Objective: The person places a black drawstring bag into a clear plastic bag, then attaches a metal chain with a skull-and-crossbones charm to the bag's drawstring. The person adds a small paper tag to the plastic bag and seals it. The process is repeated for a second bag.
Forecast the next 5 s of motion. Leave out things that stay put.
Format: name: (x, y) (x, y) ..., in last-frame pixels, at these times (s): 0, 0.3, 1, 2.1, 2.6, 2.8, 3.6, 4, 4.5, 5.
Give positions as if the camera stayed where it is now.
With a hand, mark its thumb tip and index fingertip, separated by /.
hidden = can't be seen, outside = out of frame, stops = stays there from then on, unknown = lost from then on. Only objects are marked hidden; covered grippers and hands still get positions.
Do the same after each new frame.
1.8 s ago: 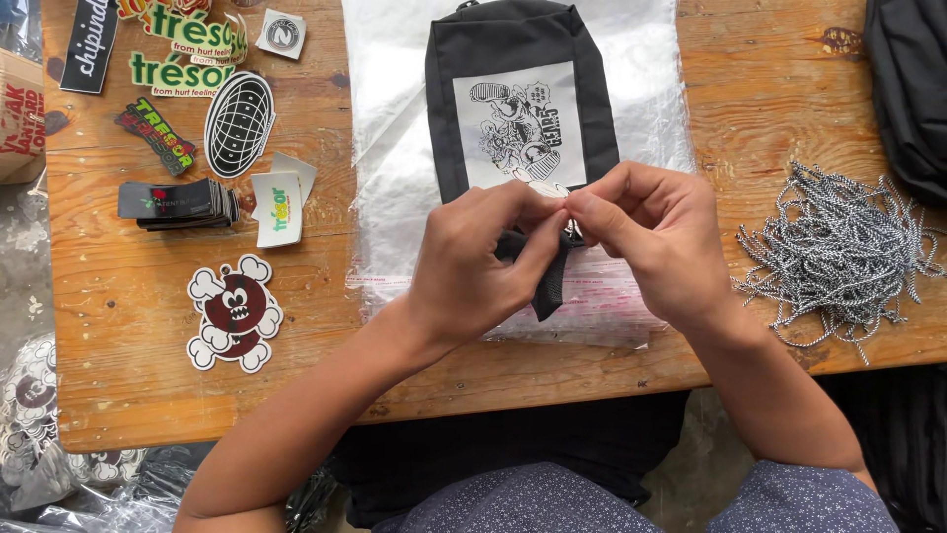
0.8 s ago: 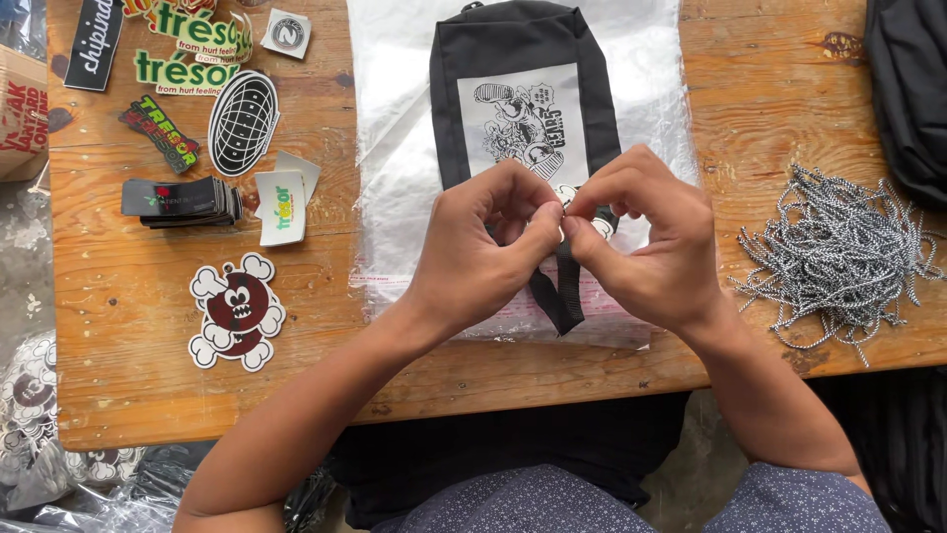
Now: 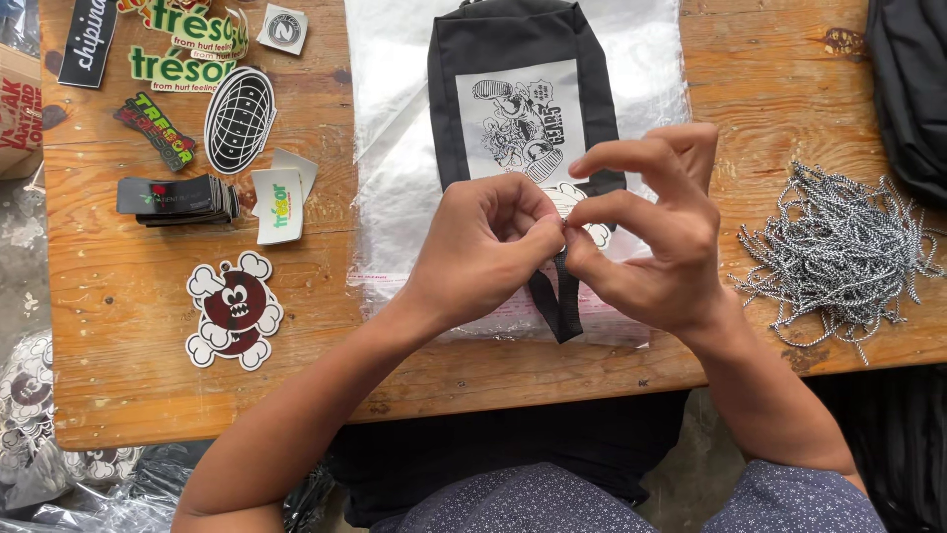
skull-and-crossbones charm on ball chain: (580, 212) (577, 216) (591, 224) (579, 218) (575, 208) (575, 210) (563, 205) (566, 212) (617, 196) (581, 205)
left hand: (556, 224)/(551, 237) (557, 224)/(543, 248) (560, 216)/(546, 229) (561, 202)/(550, 221) (559, 207)/(554, 218) (563, 209)/(558, 217) (541, 198)/(538, 206) (529, 193)/(526, 204) (506, 214)/(520, 210) (553, 212)/(524, 216)
right hand: (566, 214)/(571, 227) (564, 224)/(572, 237) (564, 207)/(577, 212) (569, 199)/(578, 206) (583, 192)/(595, 194) (583, 192)/(595, 194) (567, 228)/(565, 182) (581, 249)/(555, 187) (607, 195)/(585, 143) (577, 199)/(591, 143)

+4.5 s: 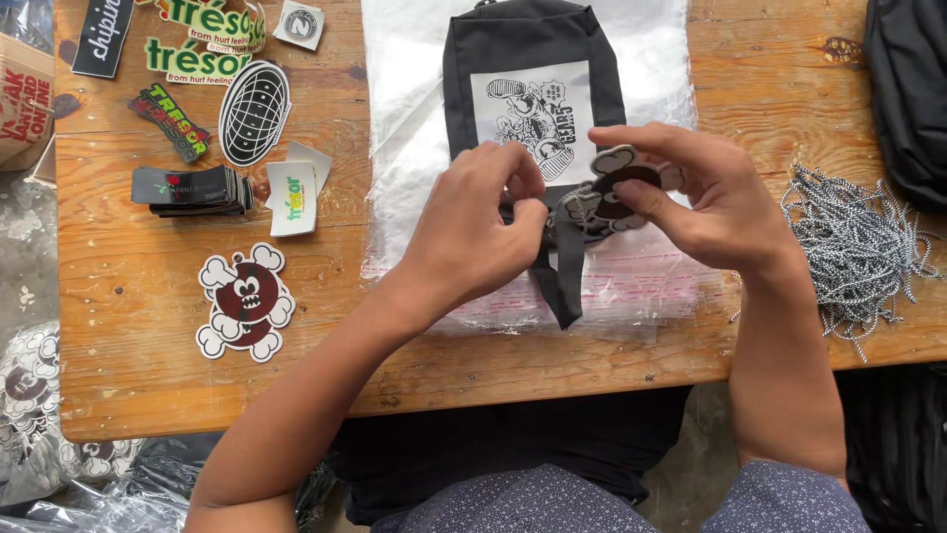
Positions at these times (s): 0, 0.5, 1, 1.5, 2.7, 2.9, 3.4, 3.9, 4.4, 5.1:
black pouch with printed white patch: (534, 126) (533, 126) (534, 125) (534, 125) (635, 168) (682, 215) (678, 276) (710, 278) (694, 369) (641, 207)
skull-and-crossbones charm on ball chain: (627, 191) (592, 199) (580, 160) (572, 147) (655, 189) (693, 217) (690, 276) (728, 276) (717, 358) (659, 205)
clear plastic bag: (534, 157) (534, 157) (534, 157) (534, 157) (534, 157) (534, 157) (534, 157) (540, 169) (573, 179) (568, 165)
left hand: (521, 205)/(534, 201) (567, 204)/(539, 207) (562, 186)/(521, 185) (505, 143)/(436, 100) (651, 239)/(628, 203) (685, 228)/(654, 225) (513, 284)/(502, 238) (521, 229)/(508, 230) (594, 188)/(582, 193) (636, 231)/(686, 224)
right hand: (619, 188)/(598, 137) (591, 191)/(605, 137) (599, 160)/(607, 132) (631, 125)/(668, 80) (683, 236)/(710, 201) (703, 248)/(741, 226) (718, 310)/(748, 275) (756, 318)/(806, 281) (758, 402)/(771, 344) (654, 246)/(669, 229)

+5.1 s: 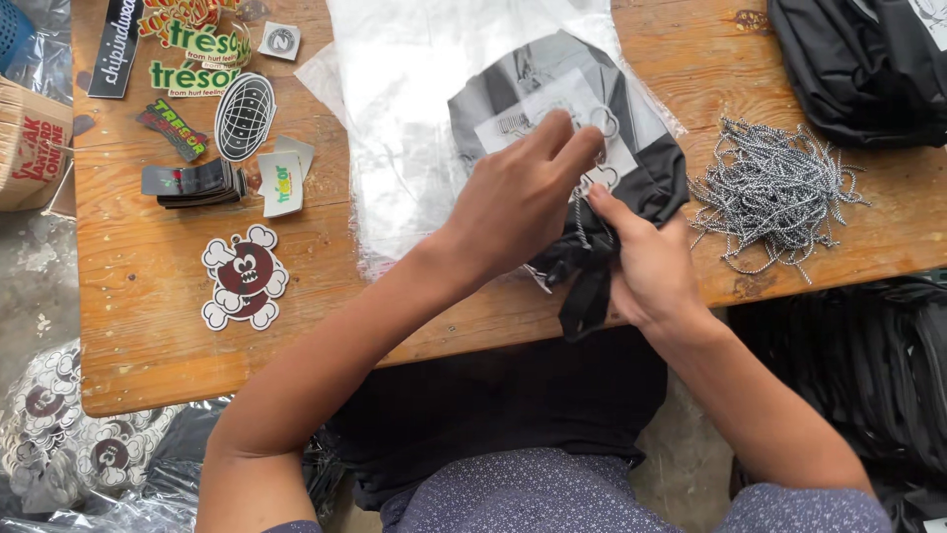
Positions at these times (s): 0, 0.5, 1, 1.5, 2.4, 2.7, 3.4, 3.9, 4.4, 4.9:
black pouch with printed white patch: (570, 151) (526, 89) (552, 94) (542, 69) (563, 86) (550, 107) (556, 100) (547, 70) (533, 67) (533, 73)
skull-and-crossbones charm on ball chain: (587, 151) (529, 85) (563, 95) (540, 67) (564, 84) (554, 103) (560, 96) (549, 61) (536, 60) (534, 76)
clear plastic bag: (500, 118) (494, 112) (502, 107) (498, 104) (510, 106) (505, 112) (521, 118) (513, 109) (492, 112) (494, 116)
left hand: (559, 163)/(595, 148) (550, 153)/(564, 139) (464, 201)/(517, 176) (468, 202)/(528, 171) (448, 220)/(450, 169) (444, 215)/(446, 162) (458, 235)/(468, 198) (441, 240)/(447, 207) (415, 229)/(430, 197) (373, 237)/(389, 209)
right hand: (583, 181)/(598, 170) (554, 142)/(554, 136) (582, 134)/(552, 129) (577, 100)/(532, 101) (572, 113)/(549, 96) (577, 132)/(535, 134) (577, 126)/(544, 117) (601, 72)/(561, 71) (578, 108)/(576, 129) (570, 144)/(557, 146)

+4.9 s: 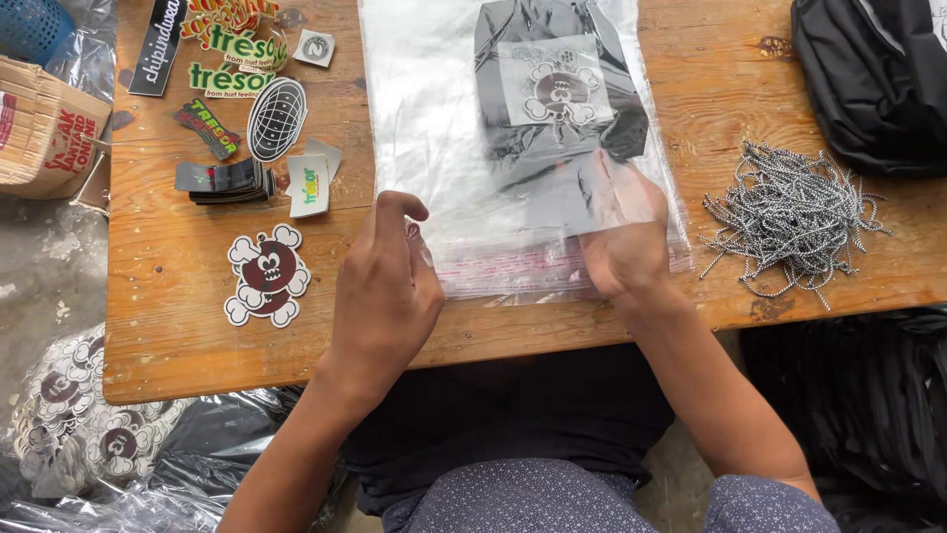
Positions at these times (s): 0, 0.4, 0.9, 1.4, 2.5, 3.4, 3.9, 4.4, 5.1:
skull-and-crossbones charm on ball chain: (561, 92) (556, 97) (558, 111) stops
small white trésor paper tag: (309, 184) (309, 184) (309, 184) (309, 184) hidden (252, 195) (423, 154) (659, 274) (578, 122)
left hand: (402, 243)/(420, 217) (399, 243)/(410, 223) (454, 237)/(424, 190) (515, 94)/(515, 38) (391, 149)/(397, 122) (215, 237)/(221, 218) (437, 242)/(431, 208) (504, 264)/(529, 233) (546, 177)/(560, 191)
right hand: (597, 160)/(583, 162) (570, 235)/(596, 187) (696, 218)/(694, 229) (526, 147)/(560, 85) (450, 170)/(459, 117) (300, 213)/(307, 213) (490, 162)/(482, 156) (700, 309)/(685, 278) (506, 193)/(505, 134)

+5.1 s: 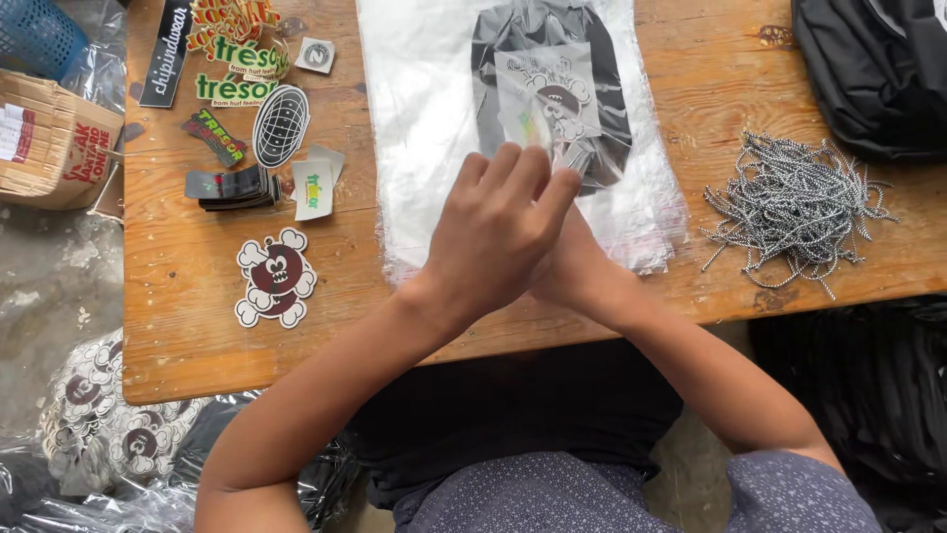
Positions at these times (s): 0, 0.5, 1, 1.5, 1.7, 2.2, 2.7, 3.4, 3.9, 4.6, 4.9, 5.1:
black pouch with printed white patch: (549, 92) (549, 92) (549, 92) (549, 92) (549, 92) (549, 92) (549, 92) (554, 108) stops
skull-and-crossbones charm on ball chain: (556, 104) (556, 104) (556, 104) (556, 104) (556, 104) (556, 104) (556, 104) (558, 120) (561, 126) stops
clear plastic bag: (521, 126) (514, 126) (520, 137) (520, 137) (520, 137) (514, 129) (515, 125) (513, 104) stops
small white trésor paper tag: (571, 126) (533, 55) (541, 54) (541, 54) (541, 54) (541, 54) (541, 54) (541, 59) (539, 63) (545, 67) stops
left hand: (537, 178)/(551, 192) (536, 184)/(553, 197) (419, 262)/(471, 216) (386, 306)/(445, 230) (400, 275)/(463, 233) (412, 261)/(457, 230) (416, 225)/(449, 224) (399, 142)/(422, 168) (406, 134)/(402, 165) (418, 142)/(402, 159) (417, 152)/(397, 136) (430, 150)/(451, 125)
right hand: (501, 194)/(499, 136) (490, 87)/(552, 39) (542, 295)/(611, 218) (672, 282)/(671, 232) (652, 263)/(634, 229) (666, 222)/(629, 210) (654, 216)/(623, 215) (672, 119)/(639, 164) (641, 110)/(646, 150) (628, 132)/(649, 154) (625, 137)/(647, 122) (627, 140)/(620, 137)

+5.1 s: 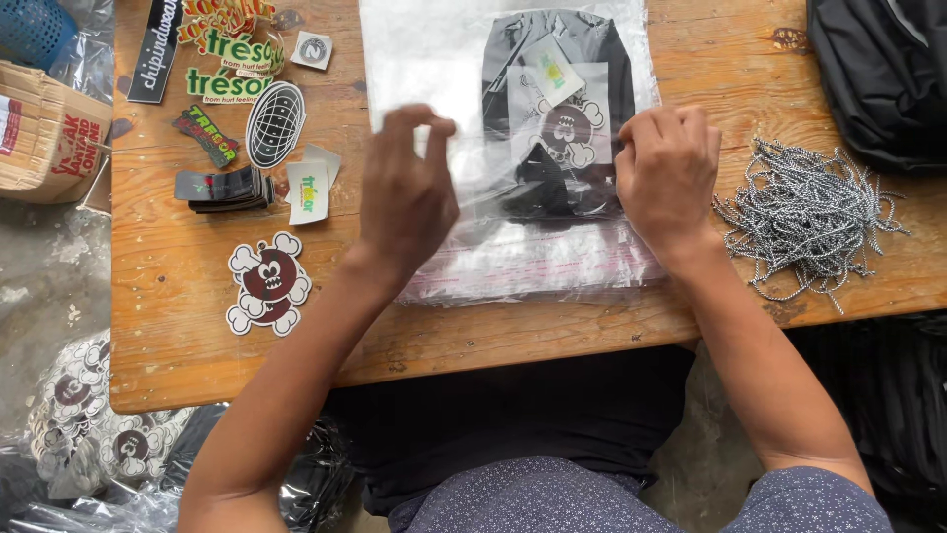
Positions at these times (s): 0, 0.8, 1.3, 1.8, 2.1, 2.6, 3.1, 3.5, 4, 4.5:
black pouch with printed white patch: (558, 114) (555, 112) (548, 114) (705, 79) (644, 194) (275, 341) outside (222, 491) (210, 508) (205, 484)
clear plastic bag: (518, 113) (529, 114) (531, 115) (705, 80) (650, 182) (280, 333) outside (223, 493) (210, 511) (206, 491)
left hand: (428, 155)/(450, 130) (487, 213)/(483, 153) (493, 189)/(486, 149) (448, 106)/(432, 56) (505, 209)/(495, 199) (185, 473)/(171, 460) outside (285, 520)/(292, 521) (284, 520)/(299, 513) (290, 502)/(307, 495)
right hand: (632, 145)/(625, 143) (615, 178)/(623, 147) (545, 201)/(550, 154) (812, 65)/(828, 33) (770, 187)/(746, 184) (334, 239)/(333, 257) outside/(103, 523) (153, 483)/(137, 447) (179, 510)/(144, 468) outside/(169, 515)

